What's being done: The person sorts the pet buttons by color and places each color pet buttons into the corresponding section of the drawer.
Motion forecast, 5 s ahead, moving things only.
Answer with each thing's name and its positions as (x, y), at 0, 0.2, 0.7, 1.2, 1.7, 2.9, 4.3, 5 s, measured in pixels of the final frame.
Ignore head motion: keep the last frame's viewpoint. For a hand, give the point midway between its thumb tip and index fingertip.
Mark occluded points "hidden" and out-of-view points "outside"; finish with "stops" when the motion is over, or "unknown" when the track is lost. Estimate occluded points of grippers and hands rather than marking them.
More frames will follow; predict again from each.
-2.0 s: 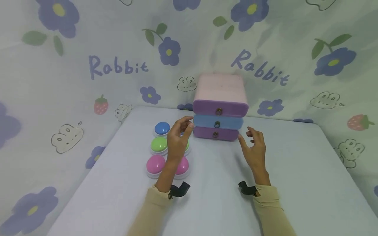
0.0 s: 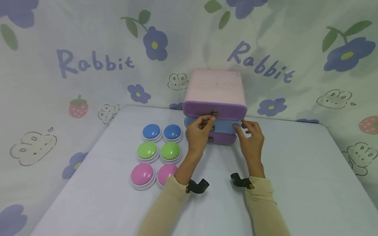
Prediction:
purple drawer: (215, 111) (215, 111) (215, 113) (215, 115) (216, 117) (216, 119) hidden (216, 124)
left hand: (208, 118) (208, 119) (207, 122) (206, 126) (207, 128) (208, 133) unknown

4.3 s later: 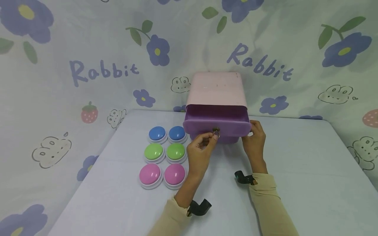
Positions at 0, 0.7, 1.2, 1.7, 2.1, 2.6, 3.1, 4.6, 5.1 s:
pink pet button: (151, 176) (151, 176) (151, 176) (151, 176) (151, 176) (151, 176) (151, 176) (150, 168) (156, 140)

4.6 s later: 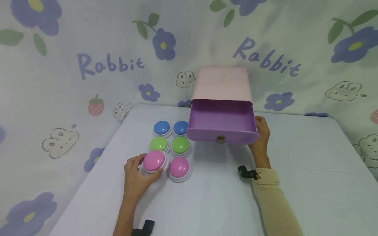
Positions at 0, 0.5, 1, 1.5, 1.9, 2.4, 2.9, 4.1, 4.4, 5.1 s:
pink pet button: (155, 162) (161, 134) (186, 115) (205, 112) (210, 123) stops
pink pet button: (180, 168) (180, 168) (180, 168) (180, 168) (180, 168) (180, 168) (180, 168) (177, 164) (170, 154) (168, 130)
left hand: (147, 163) (153, 134) (178, 116) (198, 112) (196, 107) (173, 134) (170, 159) (171, 164) (164, 154) (162, 129)

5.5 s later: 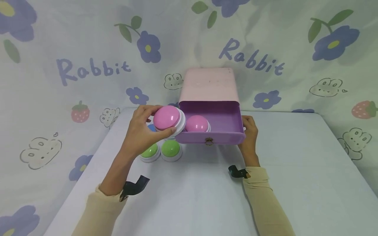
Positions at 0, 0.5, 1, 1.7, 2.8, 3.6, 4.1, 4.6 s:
pink pet button: (197, 125) (197, 125) (197, 125) (197, 125) (197, 125) (195, 124) (196, 119) (195, 111)
pink pet button: (169, 120) (195, 114) (218, 114) (224, 126) (224, 126) (224, 124) (223, 119) (222, 112)
left hand: (162, 120) (191, 114) (214, 114) (221, 108) (199, 147) (202, 143) (202, 136) (201, 127)

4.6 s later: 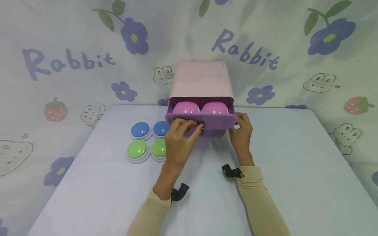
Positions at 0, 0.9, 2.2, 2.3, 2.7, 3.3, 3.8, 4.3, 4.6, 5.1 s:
purple drawer: (201, 117) (200, 107) (202, 102) stops
left hand: (193, 126) (192, 112) (194, 116) (193, 119) (194, 122) (195, 124) (195, 124) (195, 129) (194, 134) (195, 141)
right hand: (223, 118) (222, 114) (223, 112) (225, 110) (224, 104) stops

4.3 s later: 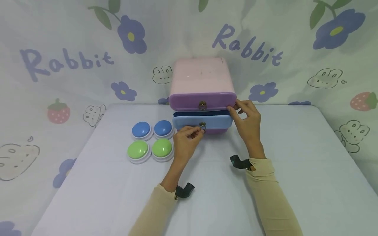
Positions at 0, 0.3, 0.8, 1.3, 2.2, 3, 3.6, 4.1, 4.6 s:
blue drawer: (203, 121) (203, 123) (203, 126) (203, 130) (202, 133) stops
left hand: (196, 130) (195, 135) (196, 143) (195, 151) (195, 158) (195, 165) (156, 161) (124, 155) (129, 153)

